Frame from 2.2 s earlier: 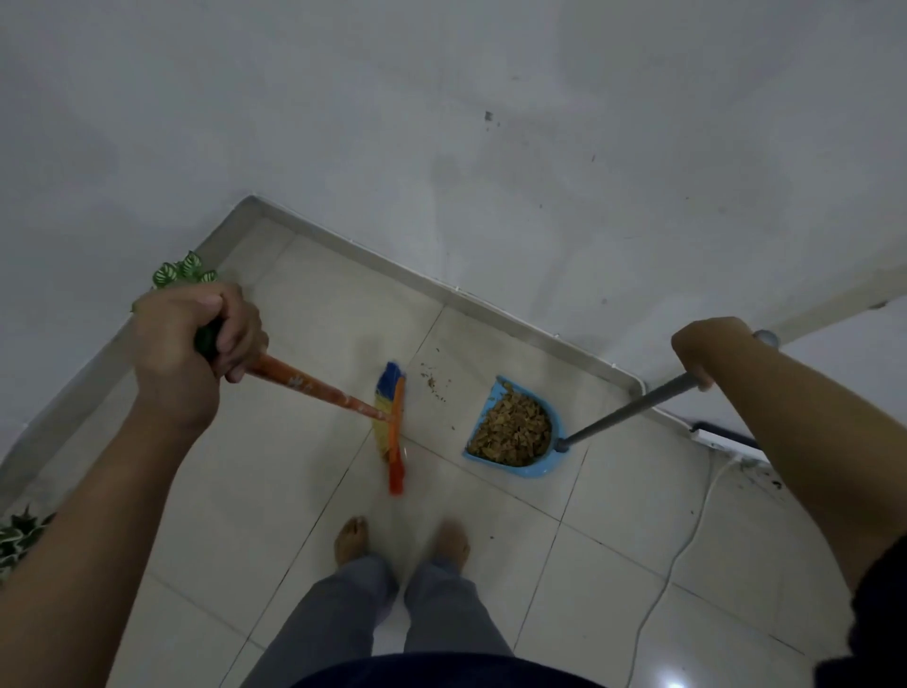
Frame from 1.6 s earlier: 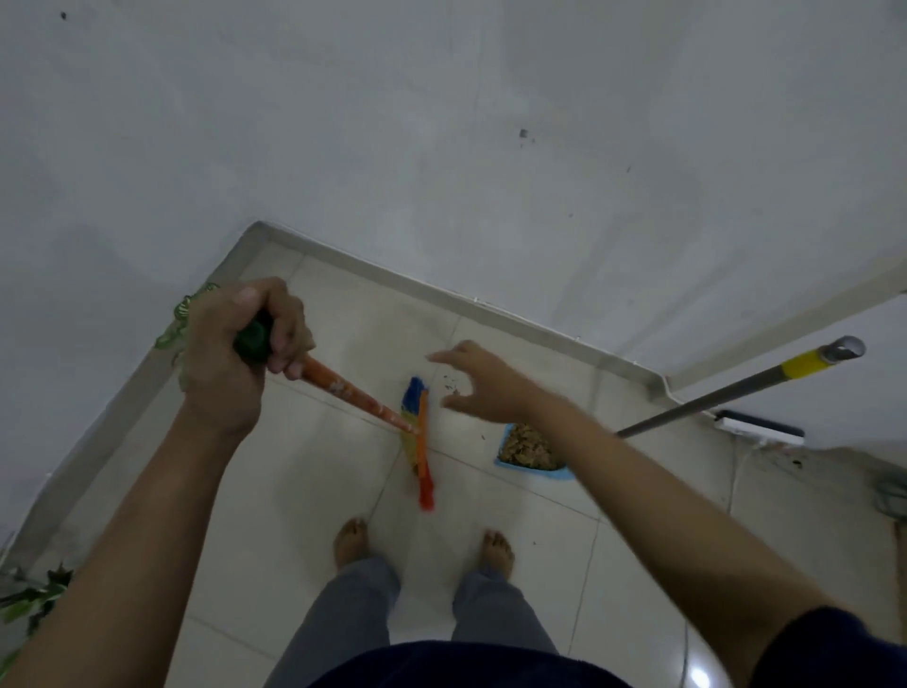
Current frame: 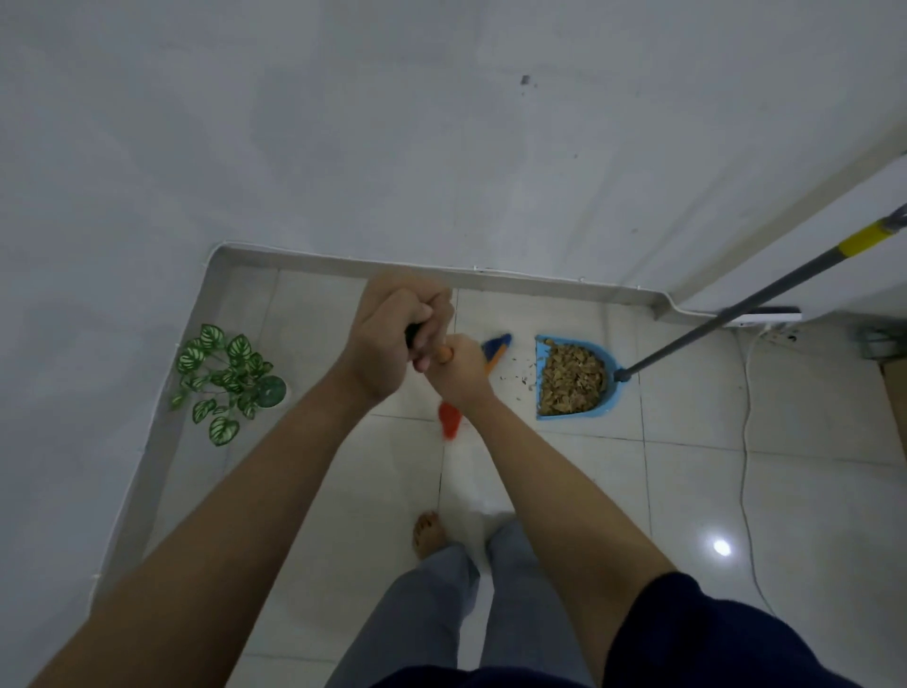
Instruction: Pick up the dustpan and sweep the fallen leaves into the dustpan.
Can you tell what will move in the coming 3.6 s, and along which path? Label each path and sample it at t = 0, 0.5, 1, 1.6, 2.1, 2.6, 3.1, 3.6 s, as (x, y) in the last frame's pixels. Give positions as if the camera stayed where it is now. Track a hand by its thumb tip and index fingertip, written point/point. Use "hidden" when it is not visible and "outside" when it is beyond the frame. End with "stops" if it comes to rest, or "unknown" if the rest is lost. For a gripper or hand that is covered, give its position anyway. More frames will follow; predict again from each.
orange broom with green handle tip: (444, 353) (473, 348) (504, 325) (545, 352) (545, 371) (589, 440) (650, 540) (656, 654)
left hand: (439, 306)/(424, 340) (489, 265)/(490, 308) (461, 227)/(504, 271) (541, 283)/(548, 323) (564, 315)/(562, 355) (645, 352)/(603, 397) (664, 553)/(662, 594) outside
right hand: (429, 357)/(437, 376) (426, 352)/(455, 366) (463, 336)/(497, 349) (499, 356)/(531, 374) (497, 370)/(527, 387) (531, 419)/(560, 452) (604, 518)/(632, 533) (571, 569)/(607, 607)

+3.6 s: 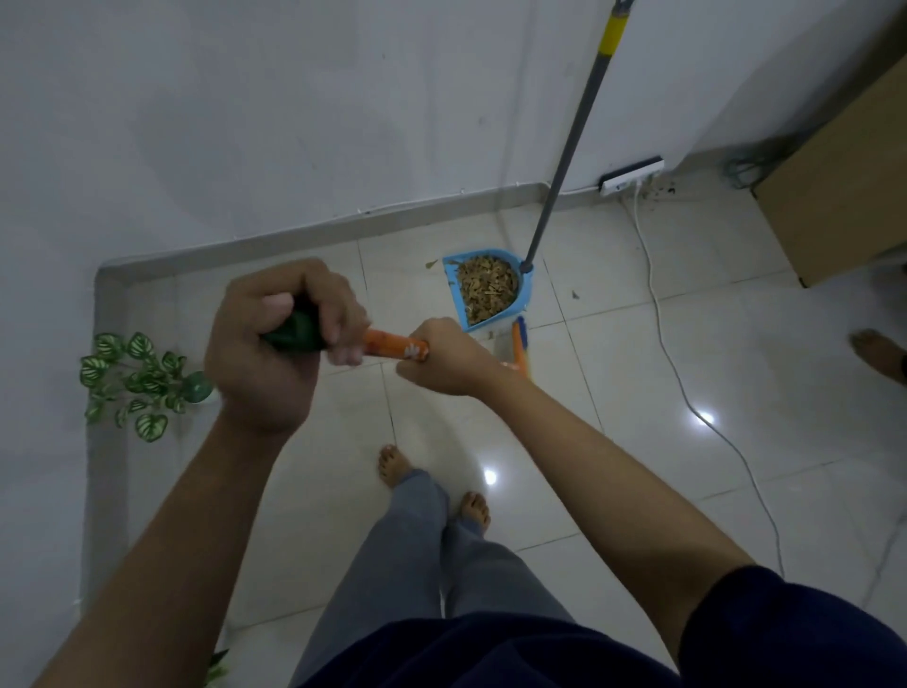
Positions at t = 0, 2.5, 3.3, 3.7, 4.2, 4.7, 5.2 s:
orange broom with green handle tip: (408, 349) (123, 311) (129, 124) (237, 139) (151, 149) (246, 174) (288, 147)
left hand: (312, 283)/(344, 329) outside outside (161, 14)/(143, 45) outside/(32, 23) (110, 80)/(128, 109) (216, 34)/(212, 64)
right hand: (405, 365)/(428, 374) (148, 336)/(171, 335) (161, 176)/(174, 190) (277, 184)/(266, 190) (182, 211)/(197, 199) (276, 224)/(290, 219) (300, 187)/(309, 205)

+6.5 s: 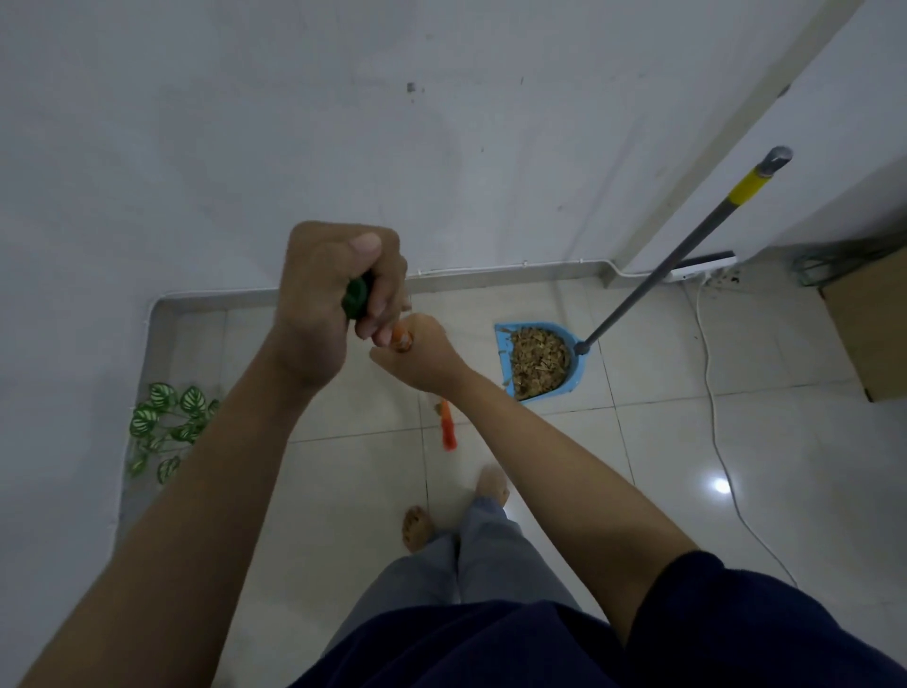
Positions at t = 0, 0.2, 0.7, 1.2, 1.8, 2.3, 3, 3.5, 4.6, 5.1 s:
orange broom with green handle tip: (402, 338) (420, 368) (437, 356) (559, 316) (650, 242) (667, 239) (683, 265) (669, 300) (442, 389) (535, 346)
blue long-handled dustpan: (580, 349) (580, 349) (580, 349) (580, 349) (590, 343) (630, 353) (645, 357) (636, 371) stops
pile of dry brown leaves: (540, 362) (540, 362) (540, 362) (540, 362) (544, 357) (577, 367) (587, 372) (583, 379) stops
left hand: (379, 232)/(388, 304) (394, 297)/(396, 352) (424, 254)/(432, 335) (518, 169)/(507, 265) (614, 117)/(581, 210) (638, 108)/(600, 206) (657, 148)/(620, 233) (639, 198)/(597, 262) (426, 336)/(444, 379) (569, 295)/(558, 327)
right hand: (382, 352)/(403, 364) (405, 381)/(424, 391) (412, 363)/(438, 371) (561, 303)/(542, 280) (731, 214)/(728, 218) (791, 221)/(799, 226) (803, 246)/(797, 247) (604, 314)/(585, 291) (407, 396)/(437, 401) (494, 348)/(512, 365)

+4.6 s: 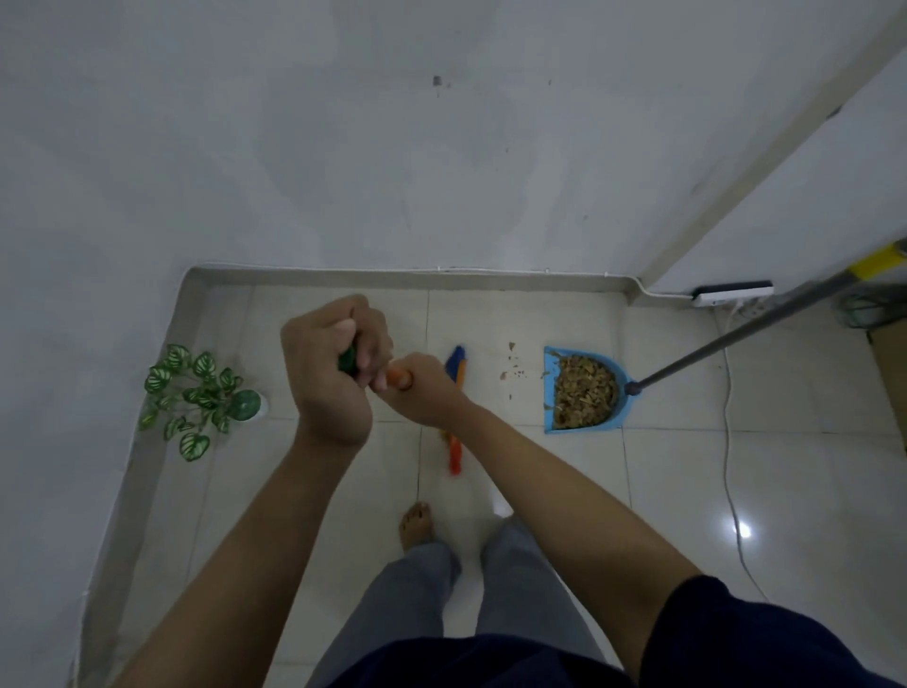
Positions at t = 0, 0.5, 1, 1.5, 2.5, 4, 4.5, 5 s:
orange broom with green handle tip: (400, 377) (502, 347) (440, 336) (487, 385) (446, 332) (322, 412) (308, 337) (464, 343)
left hand: (360, 317)/(372, 362) (520, 294)/(505, 326) (464, 258)/(460, 308) (472, 343)/(454, 377) (412, 230)/(406, 280) (222, 371)/(226, 406) (203, 235)/(258, 276) (449, 269)/(434, 312)
right hand: (383, 383)/(406, 391) (475, 347)/(488, 365) (396, 340)/(413, 357) (461, 386)/(488, 403) (425, 343)/(453, 354) (331, 412)/(346, 424) (315, 343)/(335, 359) (448, 351)/(473, 366)

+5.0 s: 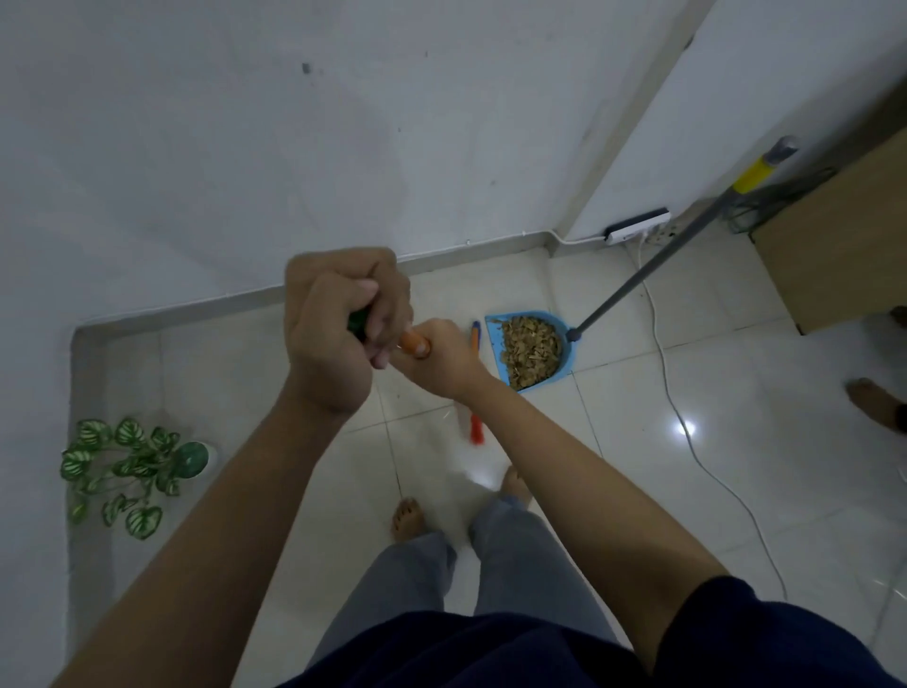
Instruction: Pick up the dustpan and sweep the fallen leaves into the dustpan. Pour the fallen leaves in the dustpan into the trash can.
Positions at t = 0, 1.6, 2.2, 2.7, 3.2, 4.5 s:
orange broom with green handle tip: (415, 345) (495, 339) outside outside hidden hidden
blue long-handled dustpan: (571, 336) (590, 325) (526, 422) (422, 649) outside outside
pile of dry brown leaves: (530, 352) (544, 344) (484, 453) (400, 687) outside outside
left hand: (386, 281)/(382, 330) (457, 310)/(481, 331) outside unknown
right hand: (398, 352)/(428, 362) (726, 212)/(721, 199) (637, 350)/(623, 319) outside outside unknown

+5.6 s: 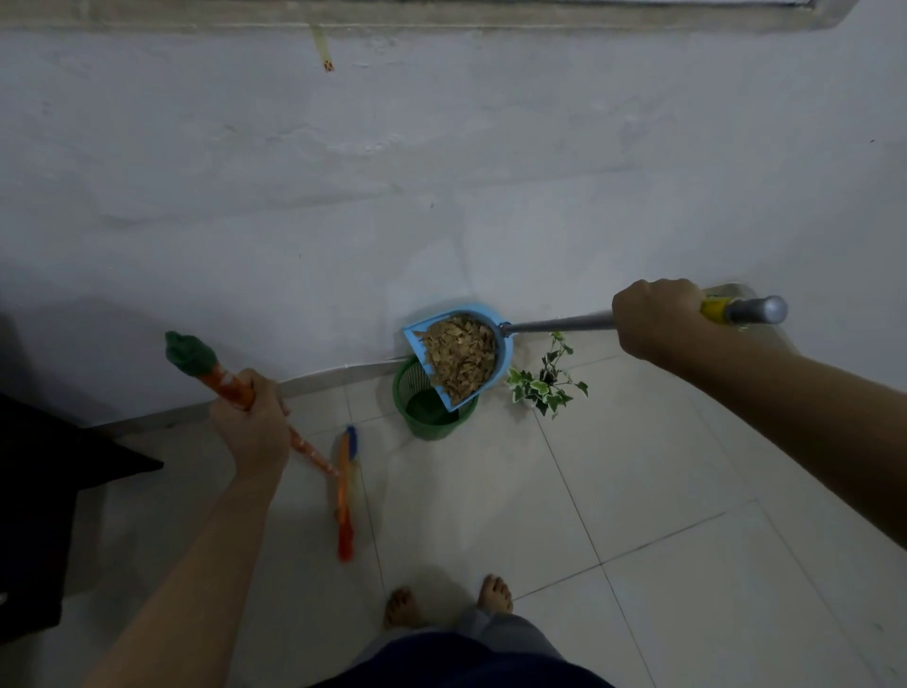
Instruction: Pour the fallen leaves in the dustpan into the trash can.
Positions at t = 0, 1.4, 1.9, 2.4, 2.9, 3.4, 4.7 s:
orange broom with green handle tip: (300, 444) (310, 445) (315, 447) (316, 450) (312, 451) (306, 449) (169, 514)
blue long-handled dustpan: (505, 331) (478, 313) (474, 312) (452, 312) (436, 318) (419, 311) (289, 350)
pile of dry brown leaves: (459, 356) (448, 371) (447, 377) (445, 402) (431, 409) stops
left hand: (265, 381)/(272, 397) (272, 383)/(281, 403) (278, 384)/(289, 403) (278, 388)/(289, 407) (274, 386)/(286, 409) (278, 391)/(280, 408) (107, 436)/(99, 459)
right hand: (634, 320)/(637, 317) (644, 329)/(645, 320) (666, 336)/(659, 326) (666, 345)/(650, 322) (653, 351)/(632, 319) (645, 343)/(622, 314) (426, 204)/(428, 189)

